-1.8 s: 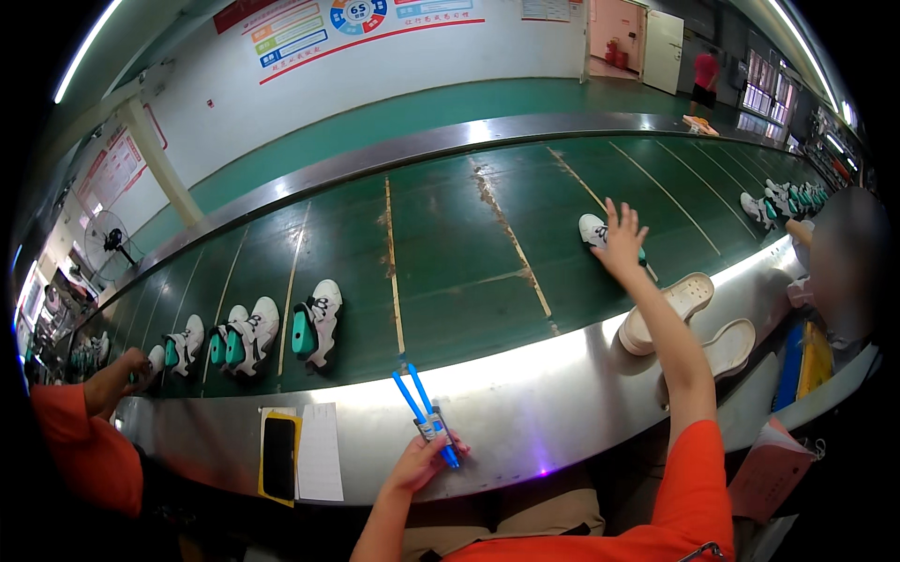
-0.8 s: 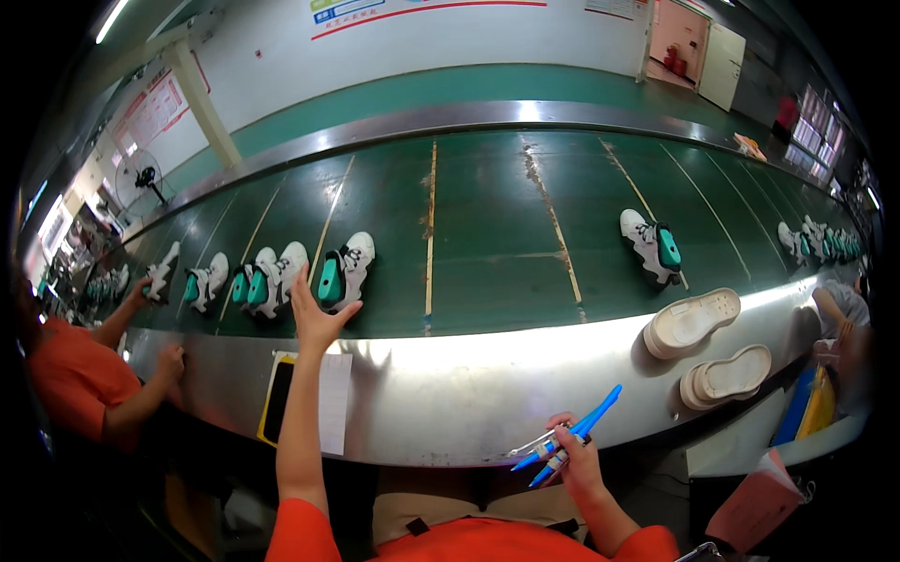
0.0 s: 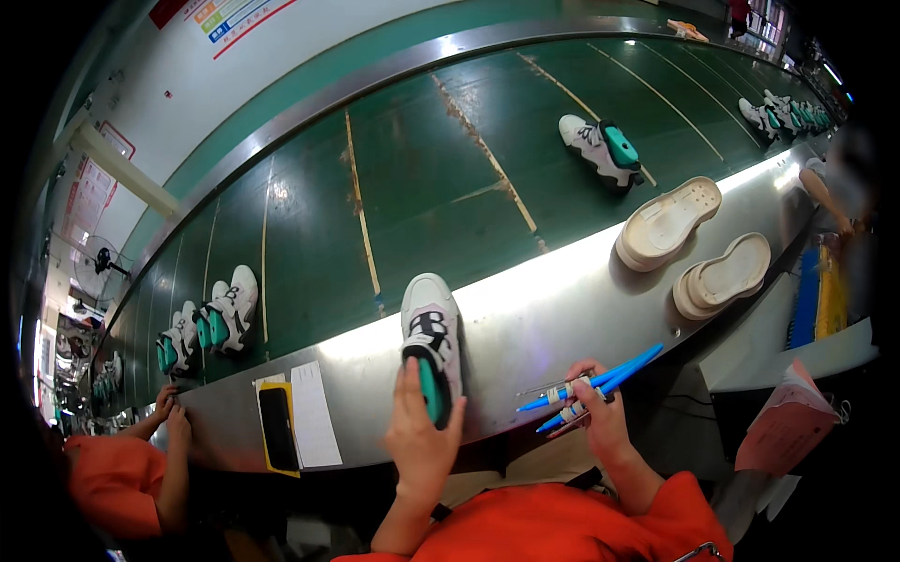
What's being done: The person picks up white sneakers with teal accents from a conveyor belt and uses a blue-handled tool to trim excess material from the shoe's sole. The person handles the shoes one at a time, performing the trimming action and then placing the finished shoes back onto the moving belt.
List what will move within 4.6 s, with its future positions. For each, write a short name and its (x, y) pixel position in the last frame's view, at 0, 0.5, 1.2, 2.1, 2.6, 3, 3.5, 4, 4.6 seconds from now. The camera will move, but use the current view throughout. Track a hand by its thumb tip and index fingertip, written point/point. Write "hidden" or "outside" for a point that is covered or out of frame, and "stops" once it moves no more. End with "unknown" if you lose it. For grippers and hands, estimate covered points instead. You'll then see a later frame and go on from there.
blue pen-like tools bound with rubber bands: (586, 392) (590, 372) (596, 421) (587, 401) (613, 397) (619, 405) (649, 451) (603, 473) (588, 475)
white sneaker with teal insert: (430, 344) (451, 351) (490, 405) (511, 403) (467, 380) (470, 401) (490, 412) (477, 411) (472, 414)
left hand: (459, 401)/(412, 361) (437, 287)/(427, 290) (518, 391)/(489, 348) (526, 393)/(504, 351) (456, 320)/(425, 312) (483, 477)/(477, 469) (515, 470)/(493, 408) (511, 473)/(466, 396) (506, 472)/(454, 396)
right hand: (576, 382)/(573, 378) (579, 366)/(582, 355) (568, 445)/(636, 425) (555, 422)/(616, 404) (640, 381)/(630, 372) (630, 391)/(620, 386) (667, 453)/(653, 427) (618, 499)/(609, 465) (604, 504)/(597, 469)

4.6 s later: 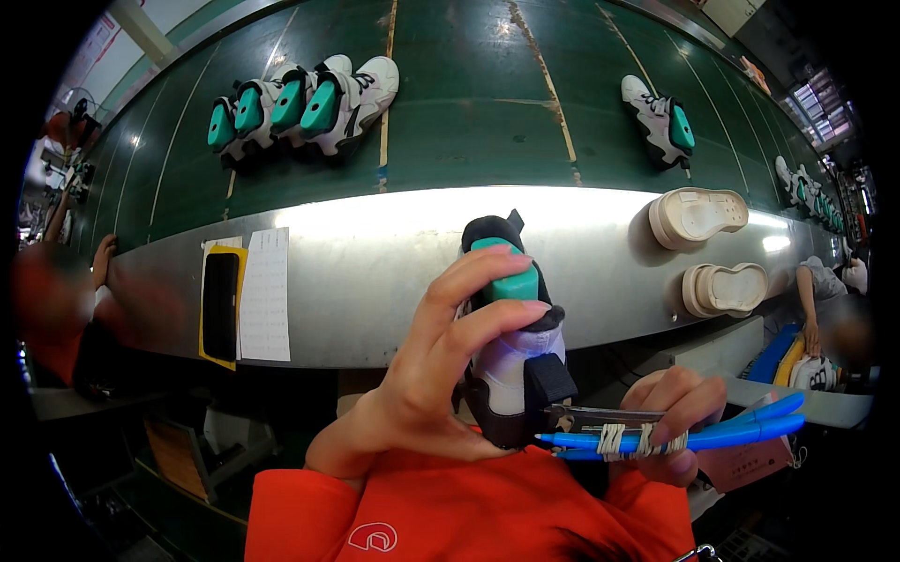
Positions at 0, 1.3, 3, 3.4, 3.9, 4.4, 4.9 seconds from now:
blue pen-like tools bound with rubber bands: (651, 436) (648, 431) (656, 440) (720, 401) (650, 358) (558, 376) (432, 342)
white sneaker with teal insert: (512, 334) (502, 330) (512, 310) (508, 313) (518, 258) (548, 218) (548, 218)
left hand: (540, 416)/(538, 305) (533, 418)/(524, 294) (537, 384)/(533, 242) (540, 390)/(535, 252) (513, 373)/(544, 357) (513, 421)/(515, 383) (451, 369)/(453, 353)
right hand: (666, 470)/(660, 430) (654, 479)/(655, 429) (632, 502)/(644, 441) (750, 424)/(743, 389) (673, 346)/(658, 345) (544, 395)/(528, 380) (505, 300)/(574, 222)

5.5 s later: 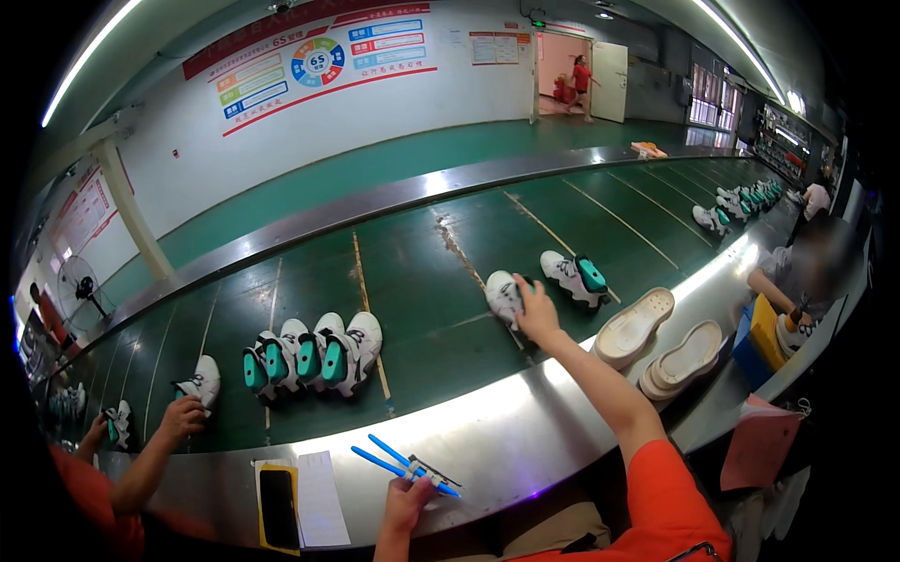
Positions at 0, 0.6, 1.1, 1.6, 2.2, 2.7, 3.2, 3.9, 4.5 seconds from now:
blue pen-like tools bound with rubber bands: (408, 469) (397, 473) (394, 473) (406, 472) (484, 501) (512, 505) (556, 481) (580, 463) (581, 445)
white sneaker with teal insert: (575, 278) (612, 258) (656, 250) stops
white sneaker with teal insert: (509, 303) (581, 265) (627, 260) (621, 273) stops
white sneaker with teal insert: (350, 353) (350, 353) (350, 353) (350, 353) (350, 353) (350, 353) (350, 353) (398, 401) (464, 450)
left hand: (425, 477)/(431, 476) (411, 482)/(411, 474) (405, 483)/(413, 477) (422, 481)/(420, 472) (499, 520)/(500, 530) (514, 532)/(514, 531) (366, 397)/(328, 386) (396, 419)/(369, 380) (433, 401)/(423, 397)
right hand: (519, 311)/(518, 276) (595, 274)/(589, 247) (643, 268)/(641, 234) (533, 287)/(532, 268) (493, 500)/(475, 494) (494, 522)/(478, 515) (558, 462)/(552, 472) (580, 457)/(574, 451) (582, 441)/(581, 431)

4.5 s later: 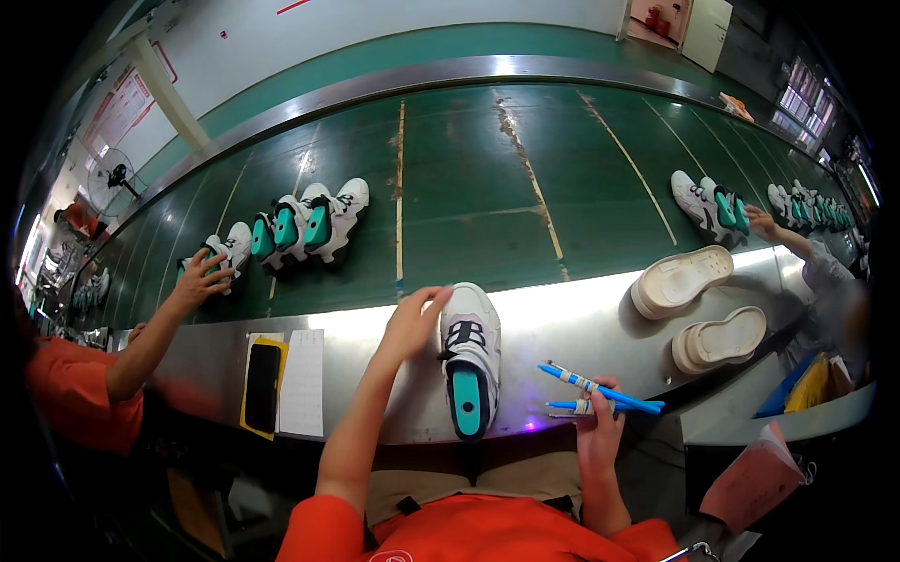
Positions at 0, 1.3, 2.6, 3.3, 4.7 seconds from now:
blue pen-like tools bound with rubber bands: (593, 395) (580, 427) (610, 420) (613, 420) (605, 465)
white sneaker with teal insert: (470, 358) (499, 409) (476, 385) (487, 397) (484, 396)
left hand: (449, 294)/(441, 287) (533, 400)/(522, 354) (476, 325)/(453, 309) (501, 454)/(516, 454) (511, 460)/(502, 371)
right hand: (596, 391)/(599, 378) (552, 454)/(606, 442) (628, 392)/(621, 395) (632, 403)/(622, 403) (616, 482)/(610, 462)

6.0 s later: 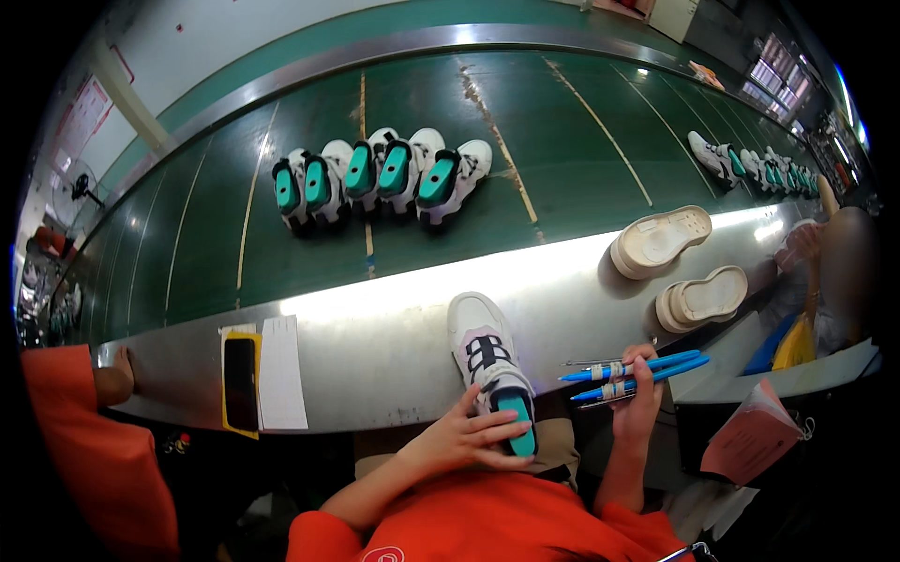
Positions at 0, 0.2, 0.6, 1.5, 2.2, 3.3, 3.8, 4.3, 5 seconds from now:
blue pen-like tools bound with rubber bands: (623, 378) (633, 380) (584, 410) (379, 326) (406, 326) (583, 379) (614, 379) (601, 361) (603, 401)
white sneaker with teal insert: (494, 377) (497, 318) (509, 297) (500, 265) (609, 167) stops
white sneaker with teal insert: (454, 183) (454, 183) (454, 183) (454, 183) (454, 183) (454, 183) (456, 231) (445, 320) (490, 387)
left hand: (493, 437)/(529, 453) (509, 421)/(528, 396) (490, 402)/(492, 348) (393, 353)/(406, 349) (420, 350)/(434, 349) (449, 233)/(407, 198) (457, 260)/(431, 224) (413, 288)/(396, 282) (518, 377)/(499, 328)
right hand: (641, 358)/(633, 363) (644, 361)/(637, 363) (572, 408)/(561, 410) (498, 298)/(539, 248) (611, 174)/(628, 146) (576, 369)/(568, 369) (621, 373)/(607, 373) (595, 355)/(599, 345) (592, 417)/(625, 405)

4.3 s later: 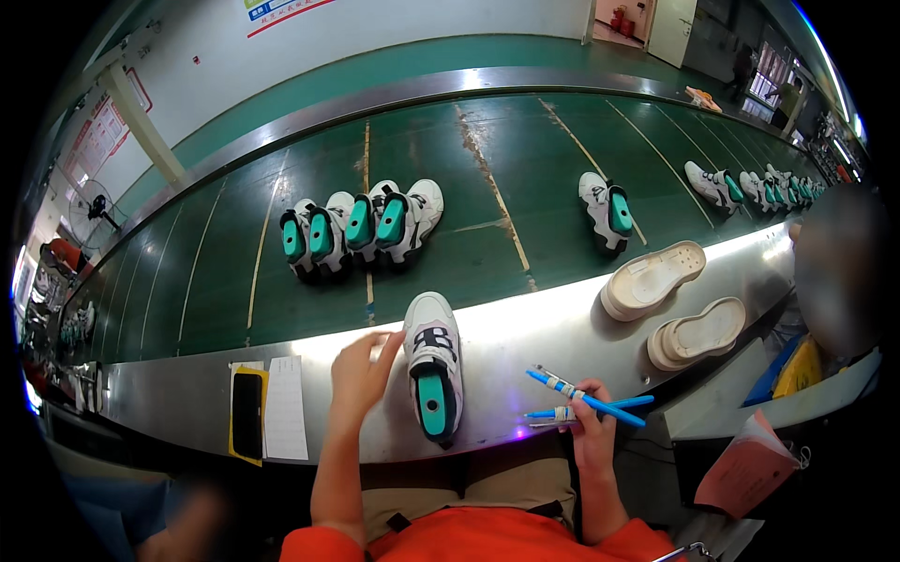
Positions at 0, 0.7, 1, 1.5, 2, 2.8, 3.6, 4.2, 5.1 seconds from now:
blue pen-like tools bound with rubber bands: (582, 403) (565, 445) (545, 447) (542, 434) (613, 423) (593, 433) (559, 475) (550, 447) (613, 402)
white sneaker with teal insert: (433, 367) (466, 430) (468, 426) (477, 425) (454, 388) (438, 400) (460, 425) (446, 408) (455, 434)
left hand: (401, 338)/(388, 331) (489, 422)/(466, 378) (487, 416)/(469, 373) (488, 414)/(474, 373) (469, 346)/(444, 312) (469, 473)/(470, 470) (482, 479)/(456, 404) (479, 459)/(441, 365) (464, 487)/(461, 475)
right hand: (576, 398)/(581, 388) (548, 460)/(591, 448) (517, 461)/(568, 457) (516, 445)/(562, 451) (626, 436)/(639, 415) (619, 418)/(596, 430) (591, 473)/(565, 480) (526, 470)/(533, 458) (629, 381)/(617, 396)

